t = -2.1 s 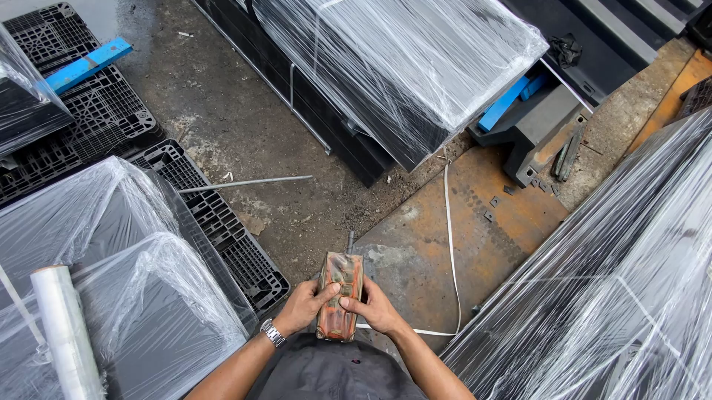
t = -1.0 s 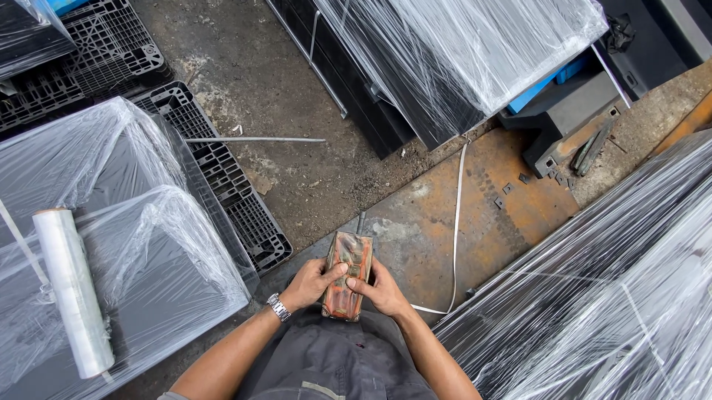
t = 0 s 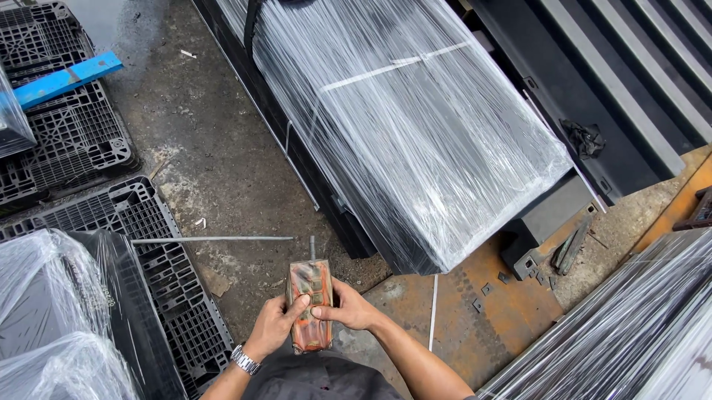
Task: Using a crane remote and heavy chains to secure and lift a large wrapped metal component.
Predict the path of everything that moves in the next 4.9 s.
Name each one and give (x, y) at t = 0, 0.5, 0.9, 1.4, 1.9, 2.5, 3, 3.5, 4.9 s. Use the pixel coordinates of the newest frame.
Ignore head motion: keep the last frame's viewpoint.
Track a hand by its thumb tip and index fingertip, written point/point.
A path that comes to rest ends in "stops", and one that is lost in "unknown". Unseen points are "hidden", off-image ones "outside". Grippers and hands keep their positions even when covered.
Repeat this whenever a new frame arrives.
orange crane remote control: (310, 306) (245, 205) (203, 108) (186, 25) (166, 1) outside outside outside (161, 118)
long thin grey rod: (200, 239) (200, 239) (200, 239) (200, 239) (200, 239) (200, 239) (200, 239) (200, 239) outside
left hand: (306, 298)/(304, 306) (239, 202)/(242, 220) (193, 97)/(202, 118) (173, 12)/(186, 40) outside/(163, 10) outside outside outside (168, 132)/(168, 135)
right hand: (314, 312)/(310, 277) (243, 201)/(242, 184) (199, 105)/(204, 94) (184, 21)/(186, 28) (167, 2)/(172, 10) outside outside outside (97, 140)/(110, 136)

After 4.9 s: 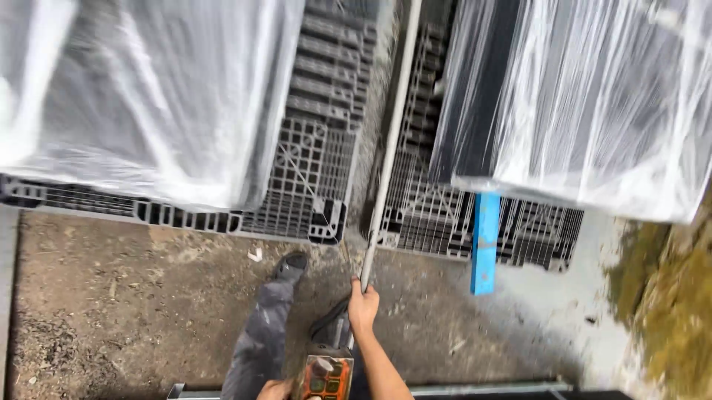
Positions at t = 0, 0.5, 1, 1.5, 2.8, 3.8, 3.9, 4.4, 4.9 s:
orange crane remote control: (327, 380) outside outside outside outside outside outside outside outside
long thin grey rod: (392, 139) outside hidden hidden hidden hidden hidden hidden hidden
left hand: (299, 382)/(307, 365) outside outside outside outside outside outside outside outside
right hand: (355, 277)/(353, 292) outside outside outside outside outside outside outside outside

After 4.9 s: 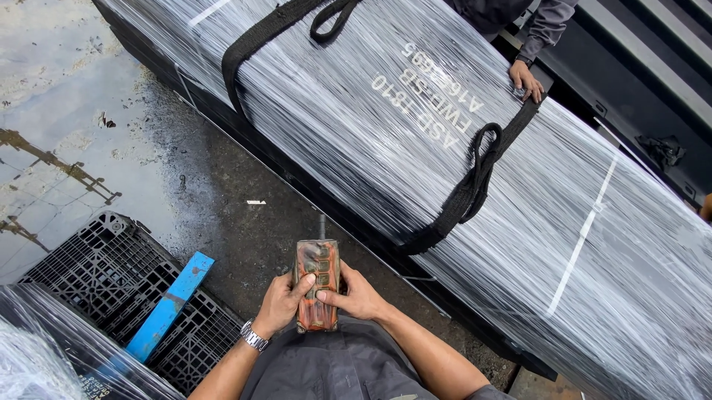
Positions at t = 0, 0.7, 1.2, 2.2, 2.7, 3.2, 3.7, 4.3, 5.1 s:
orange crane remote control: (317, 286) (324, 285) (322, 285) (356, 220) (362, 198) (337, 163) (316, 145) stops
left hand: (311, 278)/(313, 285) (318, 277)/(323, 282) (316, 278)/(320, 279) (352, 212)/(351, 220) (361, 186)/(358, 197) (335, 147)/(335, 164) (312, 130)/(315, 150) stops
right hand: (319, 297)/(320, 262) (327, 293)/(328, 260) (323, 291)/(325, 260) (360, 225)/(355, 204) (367, 199)/(364, 186) (338, 163)/(343, 158) (316, 143)/(322, 138) (314, 145)/(323, 142) (313, 144)/(323, 144)

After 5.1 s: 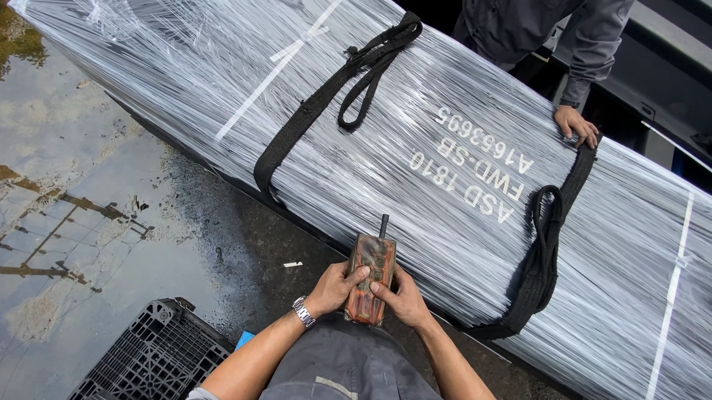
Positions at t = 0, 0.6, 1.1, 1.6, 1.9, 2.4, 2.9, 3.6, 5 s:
orange crane remote control: (370, 279) (375, 278) (375, 277) (376, 277) (377, 277) (378, 278) (379, 279) (380, 280) (414, 267)
left hand: (366, 270)/(367, 278) (371, 269)/(370, 277) (372, 267)/(372, 275) (374, 267)/(373, 277) (377, 268)/(376, 275) (376, 268)/(376, 275) (377, 268)/(376, 275) (391, 266)/(382, 256) (410, 203)/(417, 203)
right hand: (372, 286)/(376, 265) (377, 284)/(379, 263) (377, 283)/(380, 260) (378, 283)/(382, 260) (381, 283)/(384, 261) (381, 284)/(384, 262) (383, 283)/(385, 262) (384, 286)/(386, 260) (431, 250)/(425, 235)

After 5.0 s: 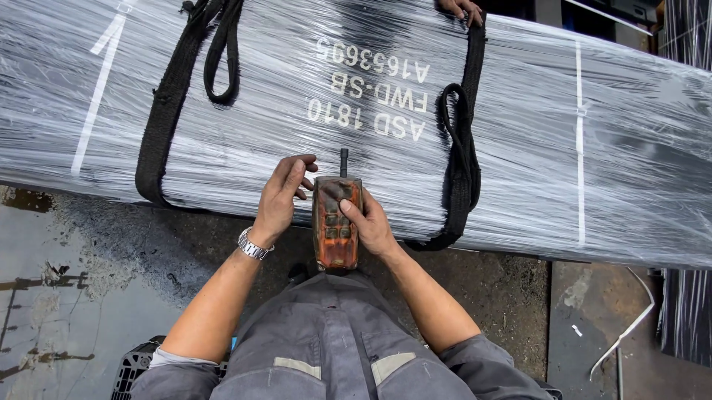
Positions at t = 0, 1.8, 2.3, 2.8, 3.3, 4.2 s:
orange crane remote control: (337, 224) (364, 214) (366, 218) (380, 219) (385, 214) (372, 213)
left hand: (299, 165)/(313, 160) outside unknown
right hand: (344, 202)/(338, 187) (369, 195)/(365, 189) (369, 199)/(365, 194) (386, 199)/(381, 194) (391, 195)/(387, 190) (378, 194)/(375, 192)

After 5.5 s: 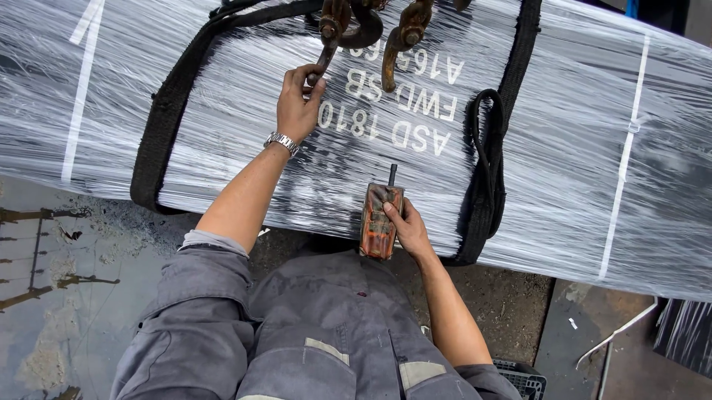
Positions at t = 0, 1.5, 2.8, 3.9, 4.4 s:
orange crane remote control: (380, 221) (396, 210) (387, 203) (399, 205) (387, 188)
rusty lifting hook on chain: (324, 60) (300, 72) (294, 83) (261, 75) outside
left hand: (324, 79)/(319, 68) (296, 84)/(291, 84) (289, 92)/(280, 92) (254, 61)/(248, 55) outside
right hand: (386, 205)/(387, 199) (401, 192)/(404, 188) (392, 182)/(395, 182) (397, 185)/(407, 183) (383, 160)/(403, 158)

